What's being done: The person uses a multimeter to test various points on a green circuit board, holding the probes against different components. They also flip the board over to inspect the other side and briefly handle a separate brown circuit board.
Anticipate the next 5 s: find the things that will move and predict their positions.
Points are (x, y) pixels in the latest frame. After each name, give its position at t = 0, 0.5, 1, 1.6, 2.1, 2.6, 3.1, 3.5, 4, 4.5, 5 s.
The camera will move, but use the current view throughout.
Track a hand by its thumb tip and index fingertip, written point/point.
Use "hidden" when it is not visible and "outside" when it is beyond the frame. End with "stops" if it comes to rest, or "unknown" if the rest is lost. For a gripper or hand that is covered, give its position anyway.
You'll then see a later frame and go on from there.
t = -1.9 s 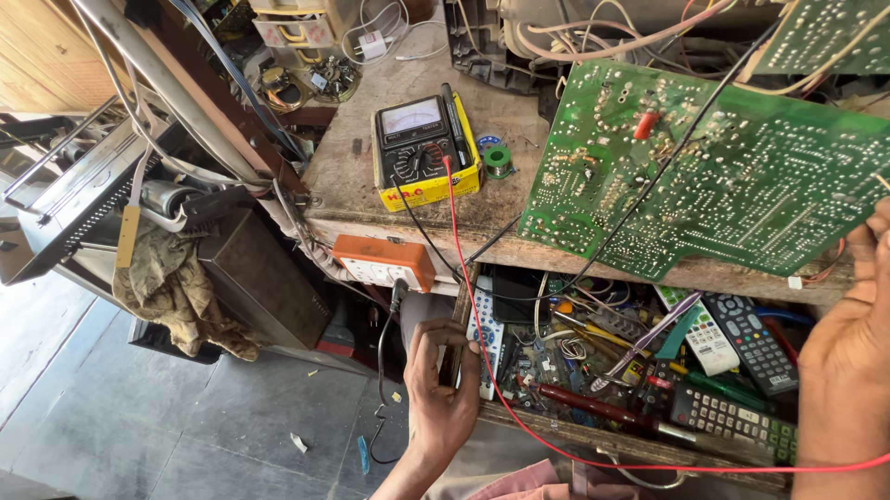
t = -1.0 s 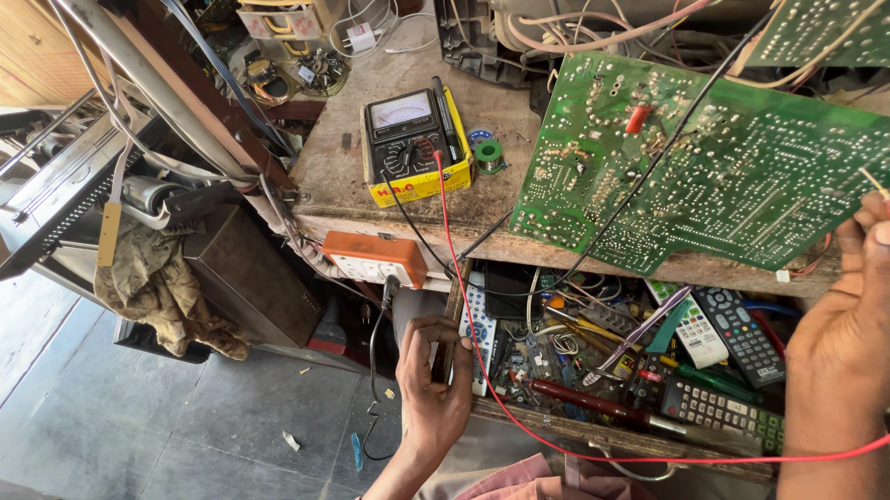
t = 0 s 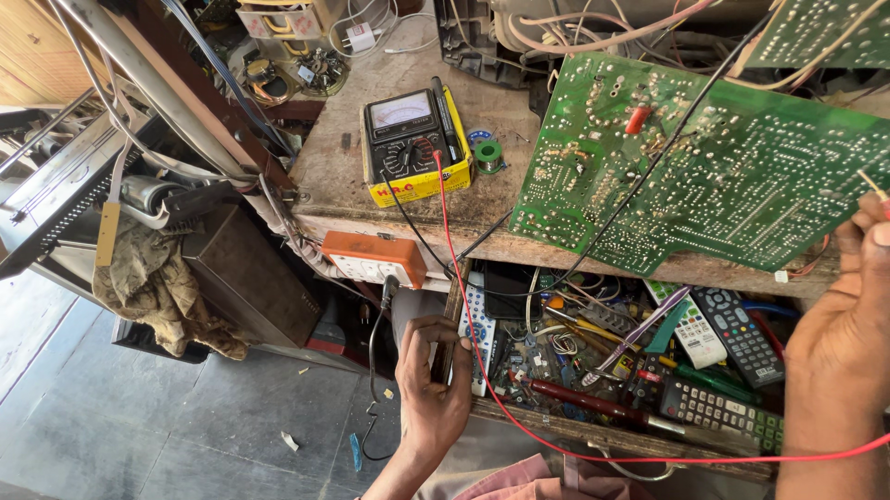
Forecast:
red multimeter probe: (883, 196) outside outside outside outside (770, 300) (705, 288) (699, 288) (699, 287) (698, 287) (708, 292)
left hand: (464, 339)/(454, 339) (480, 345)/(470, 337) (547, 393)/(548, 353) (500, 360)/(513, 319) (520, 353)/(517, 333) stops
right hand: (880, 235)/(874, 218) outside outside (886, 232)/(885, 216) (889, 235)/(865, 206) (732, 301)/(735, 286) (670, 292)/(668, 267) (667, 292)/(665, 267) (665, 288)/(664, 266) (665, 289)/(662, 268) (674, 294)/(671, 271)

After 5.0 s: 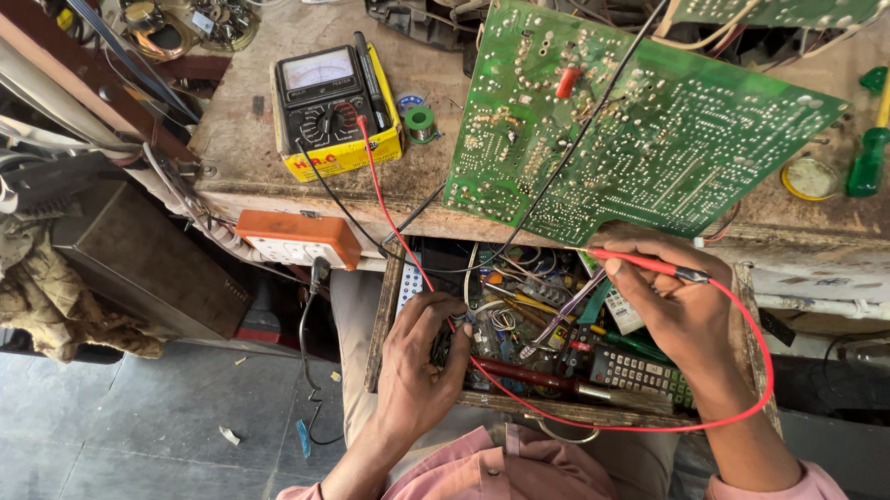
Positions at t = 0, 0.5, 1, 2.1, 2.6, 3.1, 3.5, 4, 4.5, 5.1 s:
red multimeter probe: (645, 262) (826, 243) (876, 225) (801, 176) (831, 213) (835, 234) (829, 222) (837, 223) (820, 203) (806, 175)
left hand: (464, 328)/(460, 307) (461, 330)/(459, 309) (464, 331)/(463, 310) (467, 337)/(461, 316) (467, 333)/(462, 314) (464, 333)/(463, 312) (477, 346)/(473, 324) unknown
right hand: (614, 266)/(611, 243) (780, 229)/(804, 230) (839, 198)/(867, 182) (802, 207)/(796, 182) (800, 192)/(825, 180) (802, 206)/(820, 191) (794, 195)/(805, 180) (800, 203)/(818, 187) (796, 204)/(810, 184) (799, 201)/(805, 174)

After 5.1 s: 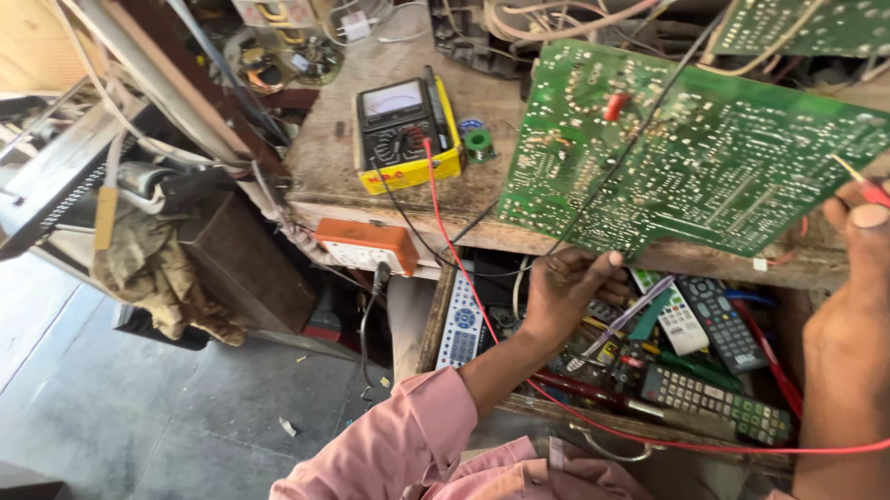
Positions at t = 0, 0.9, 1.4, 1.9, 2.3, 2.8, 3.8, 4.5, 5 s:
red multimeter probe: (872, 192) outside outside outside outside outside outside outside outside
left hand: (613, 258)/(616, 265) (622, 263)/(620, 273) (619, 266)/(618, 275) (622, 262)/(619, 273) (629, 266)/(618, 270) (627, 276)/(621, 274) (524, 350)/(516, 339) stops
right hand: (864, 217)/(873, 190) (873, 220)/outside (888, 213)/outside (877, 216)/outside (878, 212)/outside (875, 207)/(889, 191) (882, 214)/outside (869, 215)/(887, 192) (873, 208)/(889, 196)

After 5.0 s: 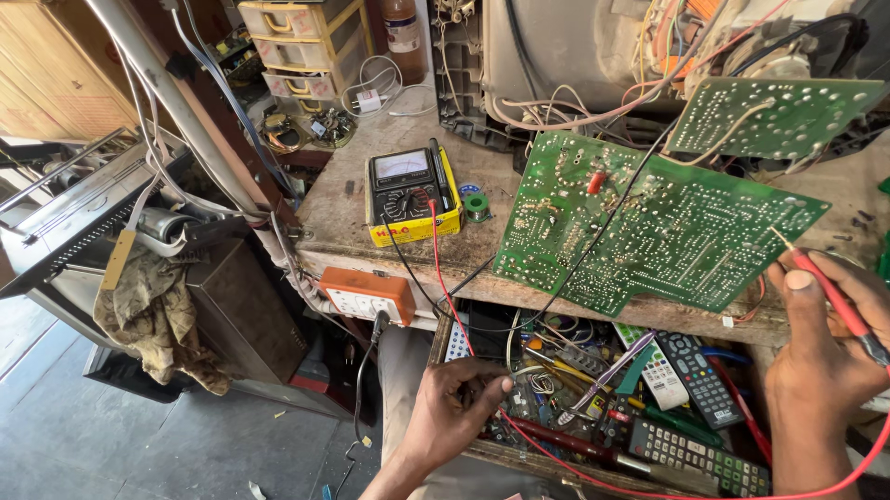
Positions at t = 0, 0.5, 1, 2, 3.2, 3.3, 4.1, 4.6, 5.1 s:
red multimeter probe: (832, 293) (833, 293) (831, 292) (836, 306) (839, 303) (840, 303) (841, 307) (847, 312) (846, 313)
left hand: (509, 384)/(504, 376) (504, 382)/(501, 374) (505, 381)/(502, 377) (483, 382)/(482, 374) (472, 369)/(477, 380) (471, 368)/(477, 382) (471, 370)/(480, 396) (492, 377)/(492, 401) (486, 376)/(488, 394)
right hand: (795, 272)/(807, 263) (795, 272)/(808, 264) (800, 273)/(812, 258) (802, 282)/(812, 258) (801, 281)/(815, 258) (803, 282)/(816, 259) (802, 283)/(815, 258) (805, 288)/(817, 272) (809, 287)/(818, 271)

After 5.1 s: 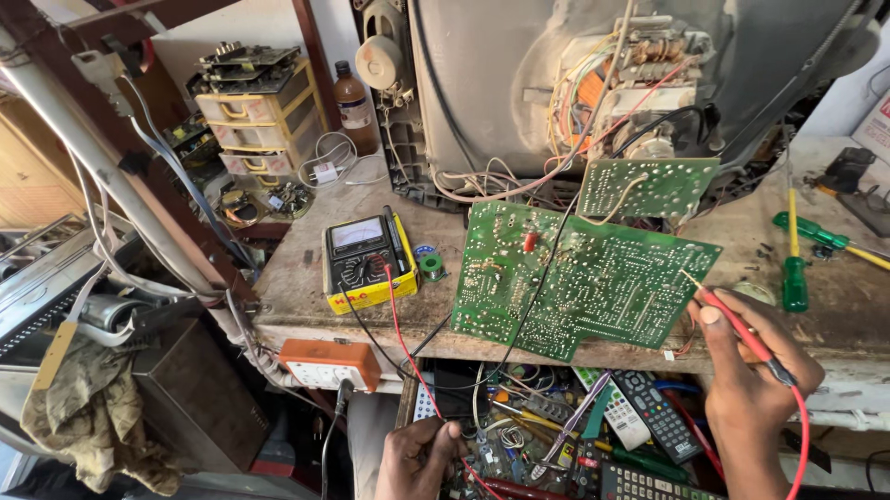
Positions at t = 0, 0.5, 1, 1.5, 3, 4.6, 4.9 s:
red multimeter probe: (740, 329) (724, 291) (637, 364) (583, 348) (576, 343) stops
left hand: (454, 424)/(459, 442) (350, 284)/(341, 285) (375, 257)/(359, 249) (378, 279)/(372, 272) (464, 442)/(465, 424) stops
right hand: (709, 309)/(714, 295) (720, 319)/(712, 301) (610, 344)/(618, 330) (566, 334)/(564, 317) (561, 331)/(557, 311) stops

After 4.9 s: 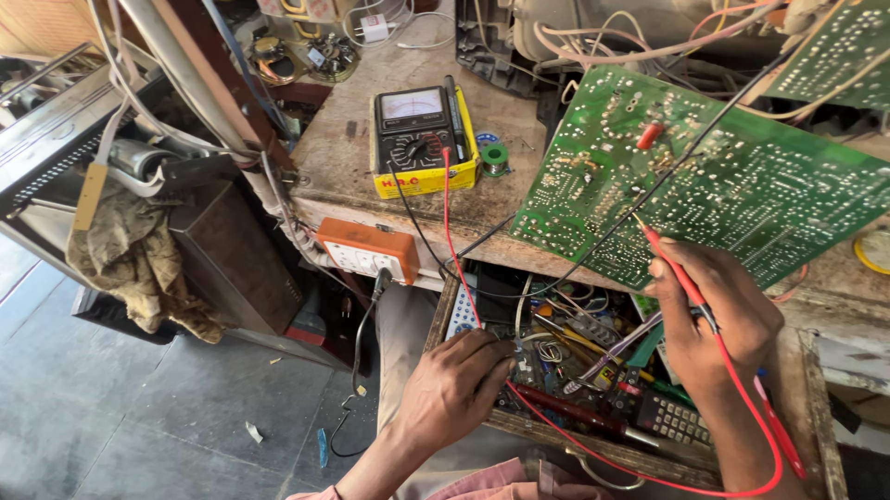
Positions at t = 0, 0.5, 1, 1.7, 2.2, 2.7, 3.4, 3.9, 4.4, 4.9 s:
red multimeter probe: (680, 275) (728, 302) (868, 195) outside hidden hidden (649, 403) (742, 278) (684, 243) (683, 233)
black multimeter probe: hidden hidden hidden hidden hidden hidden (602, 442) (507, 366) (511, 361) (510, 359)
left hand: (507, 366)/(508, 348) (454, 308)/(453, 300) (387, 278)/(370, 291) (508, 397)/(500, 380) (547, 464)/(550, 432) (533, 458)/(537, 421) (550, 416)/(566, 353) (552, 328)/(561, 292) (544, 320)/(559, 282) (544, 320)/(561, 281)
right hand: (657, 261)/(667, 241) (707, 291)/(720, 270) outside outside outside unknown

